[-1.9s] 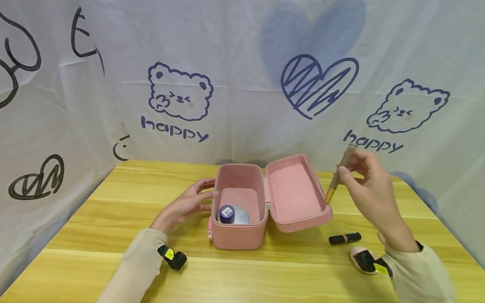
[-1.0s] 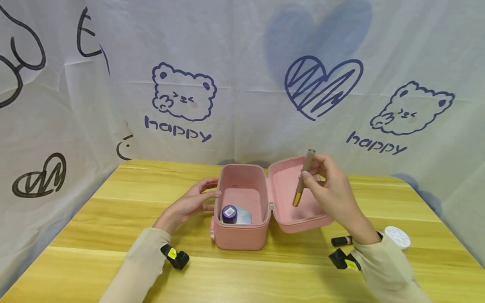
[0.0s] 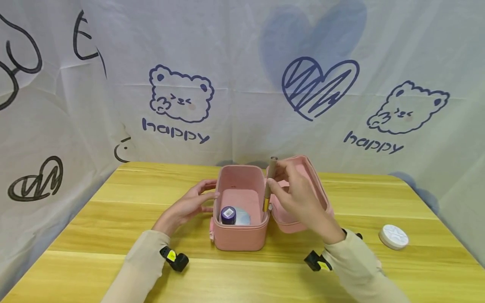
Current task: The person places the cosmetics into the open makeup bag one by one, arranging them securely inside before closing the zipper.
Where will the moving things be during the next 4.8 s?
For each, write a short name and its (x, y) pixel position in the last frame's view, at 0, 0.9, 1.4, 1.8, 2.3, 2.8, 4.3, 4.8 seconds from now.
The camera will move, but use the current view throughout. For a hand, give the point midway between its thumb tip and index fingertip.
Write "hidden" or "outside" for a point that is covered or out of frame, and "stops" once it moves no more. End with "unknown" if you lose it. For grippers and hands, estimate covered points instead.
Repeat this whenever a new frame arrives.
brown and gold makeup pencil: (269, 184) (260, 196) (258, 200) (256, 205) (255, 207) (252, 210) (259, 209) (253, 211)
right hand: (266, 175) (256, 183) (254, 182) (250, 190) (251, 193) (248, 202) (262, 196) (264, 196)

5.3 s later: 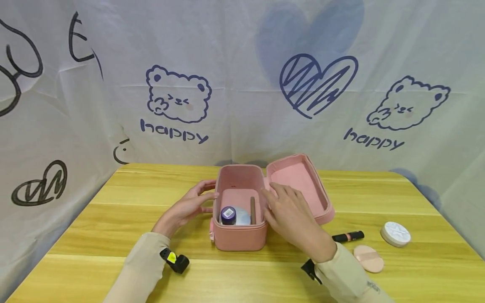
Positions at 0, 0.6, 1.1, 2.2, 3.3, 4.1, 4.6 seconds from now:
black lipstick tube: (348, 237) (348, 237) (348, 237) (348, 237) (348, 237) (344, 237) (342, 229)
right hand: (261, 196) (266, 194) (288, 201) (324, 213) (331, 234) (332, 235) (330, 226)

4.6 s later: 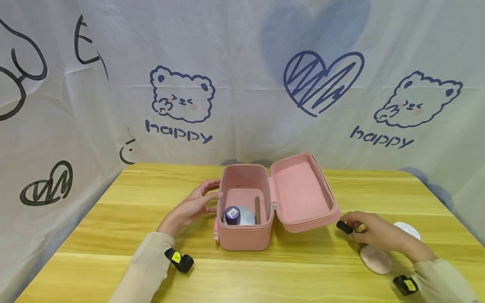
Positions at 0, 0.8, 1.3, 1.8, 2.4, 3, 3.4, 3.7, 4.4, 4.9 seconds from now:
black lipstick tube: (348, 229) (358, 208) (355, 192) (349, 179) (341, 167) (322, 159) (309, 150) (295, 136) (272, 130) (267, 132)
right hand: (336, 226) (347, 200) (345, 185) (339, 171) (331, 159) (313, 150) (303, 142) (289, 131) (268, 125) (264, 127)

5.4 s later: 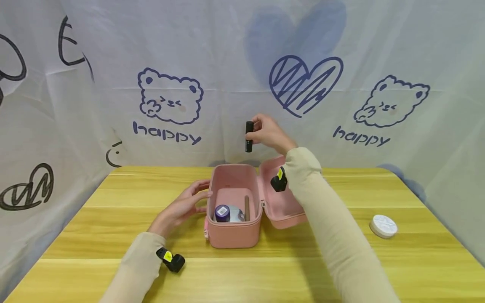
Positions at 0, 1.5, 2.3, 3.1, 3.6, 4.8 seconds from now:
black lipstick tube: (249, 136) (245, 164) (244, 173) (249, 185) stops
right hand: (246, 133) (242, 161) (244, 166) (244, 161) (244, 156) (263, 147)

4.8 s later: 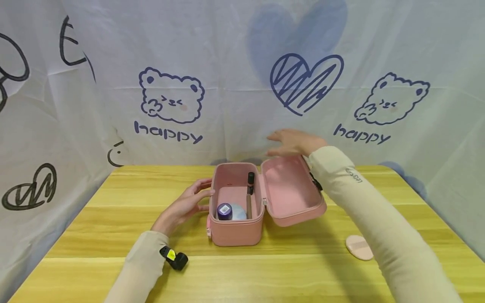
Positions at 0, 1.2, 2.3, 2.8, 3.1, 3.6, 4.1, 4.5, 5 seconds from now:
right hand: (264, 146) (295, 151) (321, 170) (340, 189) (344, 206) (346, 220) (346, 235) stops

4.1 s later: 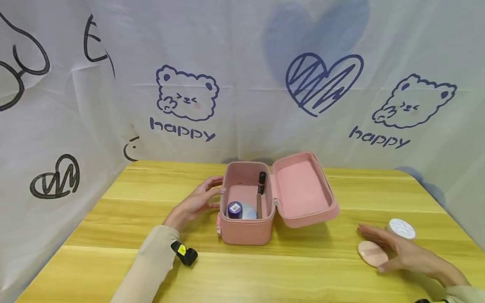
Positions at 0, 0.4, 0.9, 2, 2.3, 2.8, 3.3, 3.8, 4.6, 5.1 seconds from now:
round peach powder puff: (373, 253) (373, 253) (374, 252) (359, 234) (357, 235) (367, 225) (366, 209) (359, 191) (339, 176) (326, 175)
right hand: (359, 240) (358, 242) (357, 238) (345, 226) (343, 226) (352, 218) (352, 202) (345, 185) (325, 173) (314, 173)

